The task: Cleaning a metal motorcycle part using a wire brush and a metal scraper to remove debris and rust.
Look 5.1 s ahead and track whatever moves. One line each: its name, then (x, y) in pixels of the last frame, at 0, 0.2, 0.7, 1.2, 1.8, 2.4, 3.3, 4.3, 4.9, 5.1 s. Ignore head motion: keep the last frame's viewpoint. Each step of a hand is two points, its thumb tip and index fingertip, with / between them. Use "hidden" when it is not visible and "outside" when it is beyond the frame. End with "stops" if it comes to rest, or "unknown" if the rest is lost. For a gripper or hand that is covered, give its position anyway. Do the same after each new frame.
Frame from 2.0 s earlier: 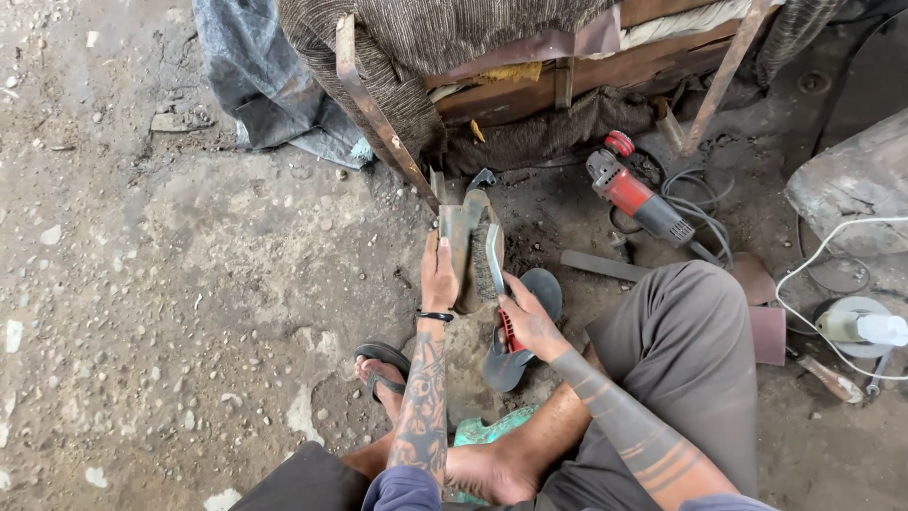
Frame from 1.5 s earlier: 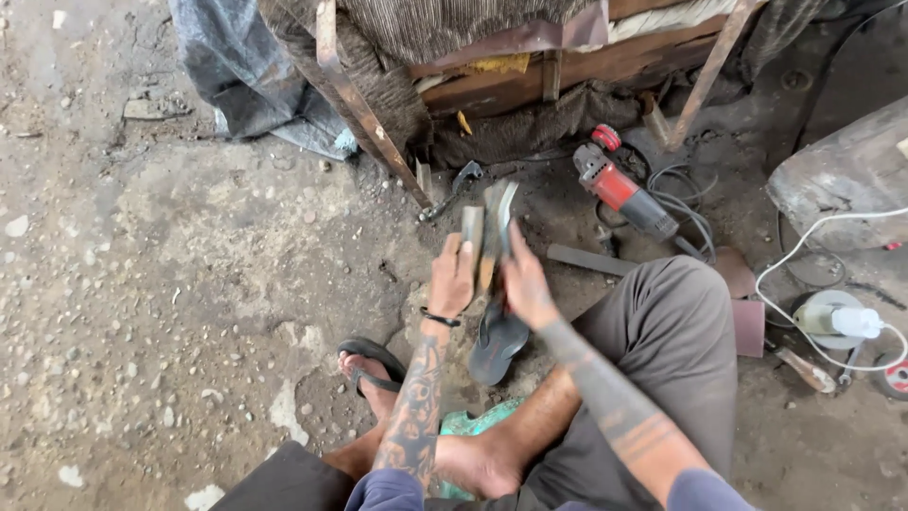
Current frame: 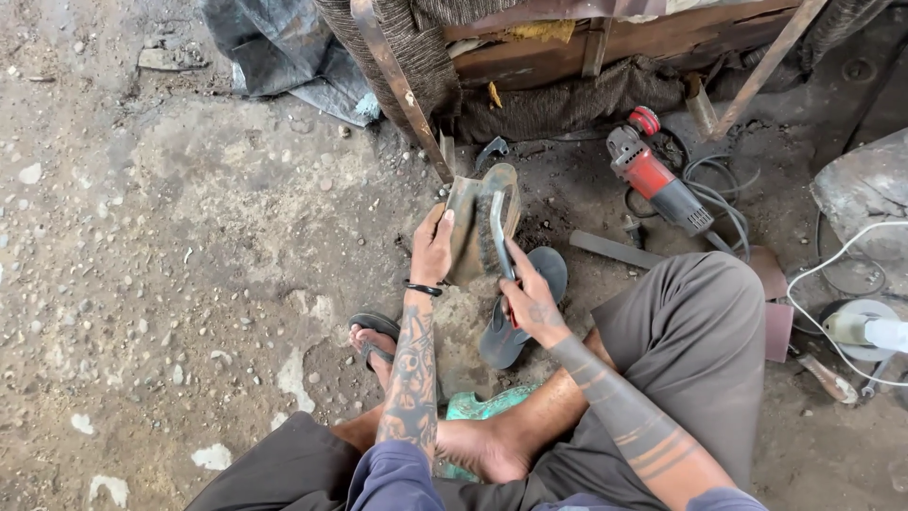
rusty curved metal motorcycle cover: (477, 221) (479, 226) (484, 224) (487, 226) (491, 223) (490, 224) (488, 224) (510, 210) (500, 227) (513, 222)
wire brush with red handle: (502, 258) (531, 228) (538, 226) (533, 228) (541, 231) (534, 228) (531, 230) (536, 211) (529, 237) (548, 219)
left hand: (448, 213)/(457, 209) (454, 213)/(462, 208) (457, 213)/(462, 207) (459, 216)/(465, 210) (466, 218)/(465, 209) (462, 218)/(458, 208) (465, 218)/(460, 208) (488, 215)/(481, 207) (496, 216)/(488, 208) (496, 221)/(492, 212)
right hand: (507, 282)/(507, 241) (526, 246)/(540, 210) (534, 240)/(550, 214) (528, 247)/(543, 213) (533, 240)/(549, 216) (530, 242)/(543, 213) (526, 251)/(544, 210) (530, 229)/(545, 191) (525, 258)/(534, 217) (545, 217)/(560, 195)

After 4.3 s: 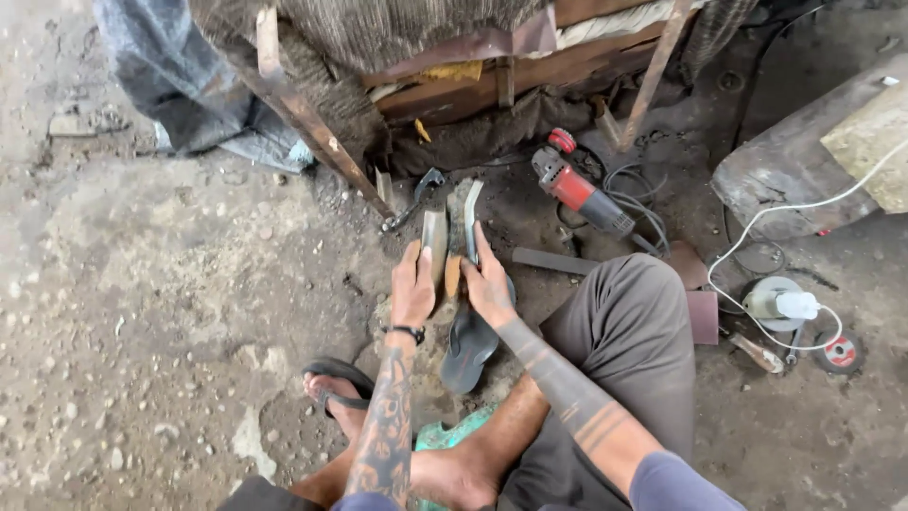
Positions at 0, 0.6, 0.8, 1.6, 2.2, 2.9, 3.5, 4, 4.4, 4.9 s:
rusty curved metal motorcycle cover: (445, 241) (438, 259) (450, 252) (437, 277) (416, 267) stops
wire brush with red handle: (471, 238) (469, 264) (488, 243) (508, 250) (500, 250) (449, 268) (460, 259) (460, 257) (471, 247) (478, 245)
left hand: (424, 249)/(418, 241) (431, 249)/(425, 242) (433, 253)/(429, 245) (402, 285)/(398, 277) (391, 279)/(376, 262) (383, 277)/(370, 261) stops
right hand: (468, 257)/(477, 219) (468, 285)/(471, 244) (485, 242)/(496, 219) (513, 265)/(510, 251) (509, 253)/(506, 253) (460, 275)/(453, 261) (465, 269)/(462, 257) (470, 268)/(466, 259) (481, 254)/(476, 248) (487, 251)/(483, 246)

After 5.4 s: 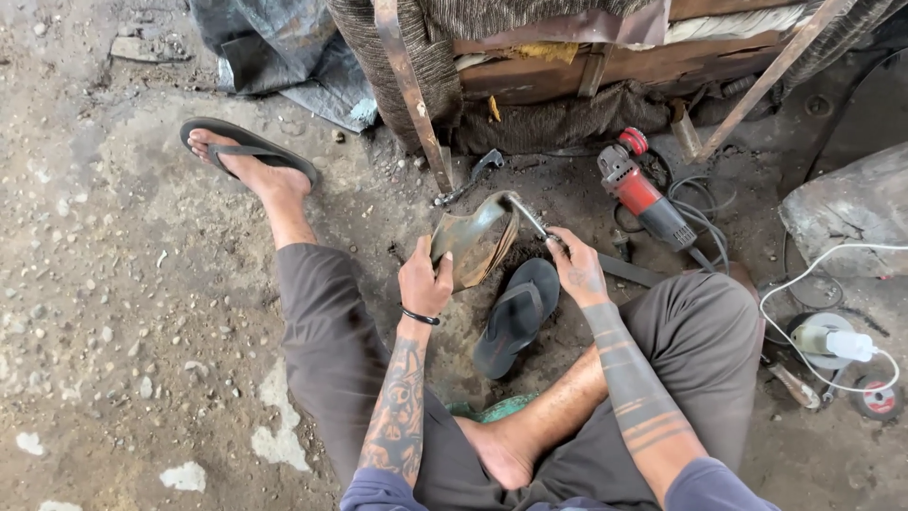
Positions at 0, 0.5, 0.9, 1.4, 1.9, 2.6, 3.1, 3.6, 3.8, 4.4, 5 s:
rusty curved metal motorcycle cover: (475, 243) (476, 242) (474, 241) (476, 240) (472, 239) (467, 240) (467, 242) (462, 241) stops
wire brush with red handle: (542, 231) (541, 229) (540, 227) (571, 226) (547, 238) (538, 237) (539, 248) stops
left hand: (444, 254)/(429, 232) (444, 255)/(428, 230) (441, 255)/(427, 230) (443, 251)/(427, 234) (439, 251)/(424, 233) (431, 249)/(405, 231) (437, 253)/(409, 235) (431, 253)/(409, 235) (432, 250)/(406, 231) (435, 248)/(408, 233) (424, 247)/(400, 235)
right hand: (552, 242)/(546, 231) (545, 242)/(542, 229) (546, 242)/(543, 229) (577, 229)/(573, 222) (554, 245)/(553, 239) (546, 241)/(541, 238) (544, 247)/(543, 243) (546, 250)/(542, 246) stops

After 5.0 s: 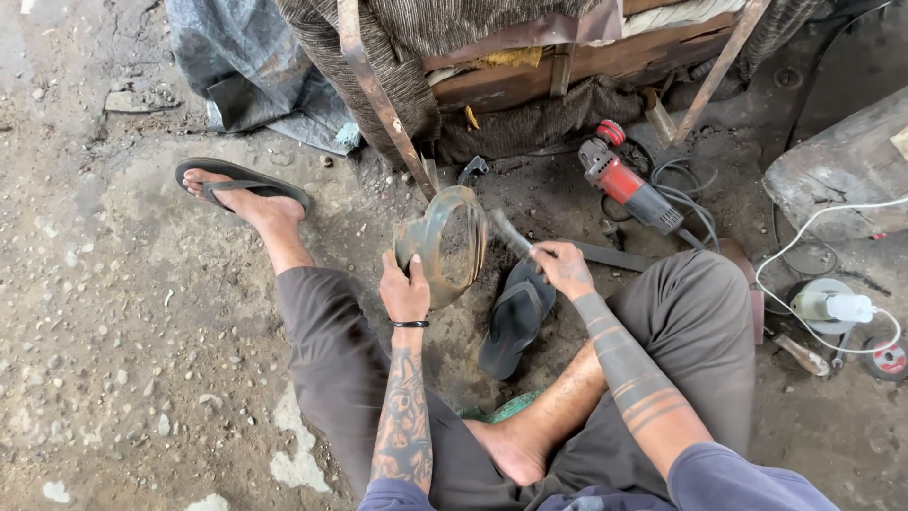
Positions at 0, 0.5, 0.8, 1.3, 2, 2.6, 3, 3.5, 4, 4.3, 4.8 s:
wire brush with red handle: (526, 248) (521, 282) (529, 248) (520, 245) (730, 237) outside outside outside outside (806, 162) (541, 255)
left hand: (413, 255)/(389, 247) (397, 257)/(383, 251) (407, 260)/(388, 249) (417, 262)/(396, 249) (426, 256)/(406, 242) (420, 270)/(399, 253) (420, 275)/(406, 260) (423, 281)/(419, 265) (427, 282)/(412, 252) (435, 280)/(413, 249) (431, 262)/(427, 246)
right hand: (535, 250)/(531, 249) (519, 278)/(517, 282) (530, 252)/(527, 245) (527, 251)/(520, 246) (731, 264)/(723, 231) outside/(906, 297) outside outside outside (817, 181)/(775, 171) (541, 264)/(538, 257)

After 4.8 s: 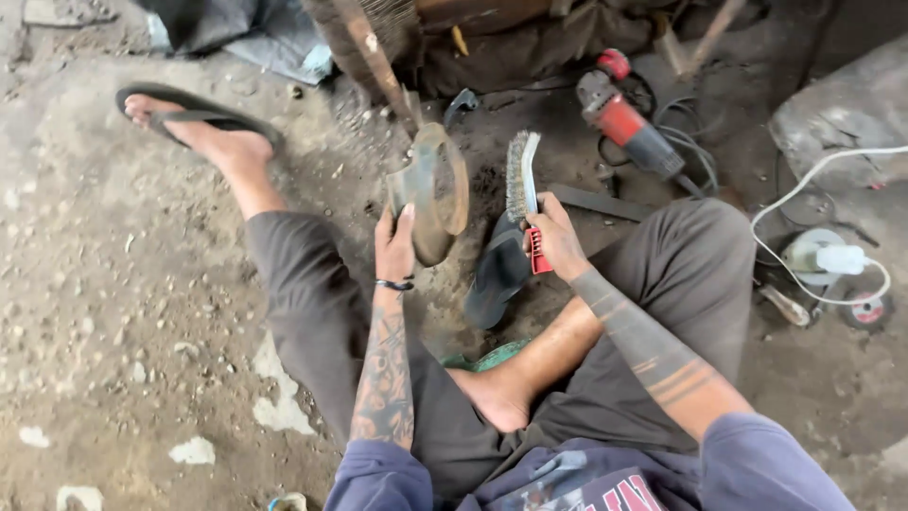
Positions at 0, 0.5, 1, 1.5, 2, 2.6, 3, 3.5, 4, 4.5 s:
rusty curved metal motorcycle cover: (428, 193) (435, 198) (433, 201) (441, 200) (418, 212) (436, 205) (446, 206) (437, 205) stops
wire brush with red handle: (528, 202) (486, 185) (460, 181) (459, 145) (503, 261) (528, 156) (470, 151) (514, 251) (543, 145) (487, 205)
left hand: (410, 208)/(406, 190) (411, 213)/(422, 211) (430, 215)/(435, 216) (432, 224)/(434, 221) (393, 216)/(385, 208) (413, 226)/(410, 217) (428, 238)/(433, 229) (407, 226)/(412, 207) (403, 234)/(405, 219) (404, 218)/(395, 224)
right hand: (528, 212)/(525, 204) (493, 201)/(491, 189) (467, 200)/(468, 187) (467, 164)/(468, 162) (516, 275)/(510, 242) (538, 175)/(538, 133) (478, 149)/(477, 124) (524, 273)/(526, 227) (547, 156)/(541, 135) (499, 213)/(492, 201)

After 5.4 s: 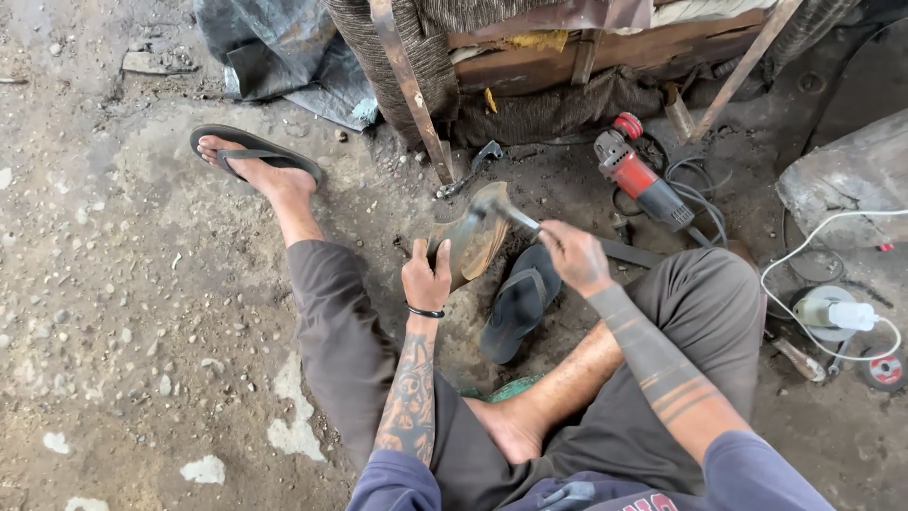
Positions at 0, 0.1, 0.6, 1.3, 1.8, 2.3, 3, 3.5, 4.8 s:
rusty curved metal motorcycle cover: (470, 236) (468, 235) (470, 234) (472, 236) (468, 232) (466, 235) (462, 231) (455, 233) (448, 232)
wire brush with red handle: (531, 224) (523, 229) (518, 232) (527, 225) (550, 209) (507, 238) (490, 256) (551, 222) (508, 323)
left hand: (441, 244)/(433, 248) (441, 241)/(431, 244) (445, 242)/(432, 241) (454, 250)/(442, 227) (449, 250)/(440, 223) (453, 254)/(446, 227) (451, 250)/(449, 231) (436, 240)/(433, 223) (418, 239)/(421, 227)
right hand: (540, 233)/(537, 227) (531, 239)/(528, 231) (526, 242)/(525, 236) (534, 231)/(532, 228) (562, 218)/(559, 217) (517, 248)/(517, 241) (501, 276)/(507, 257) (558, 227)/(549, 223) (524, 347)/(512, 311)

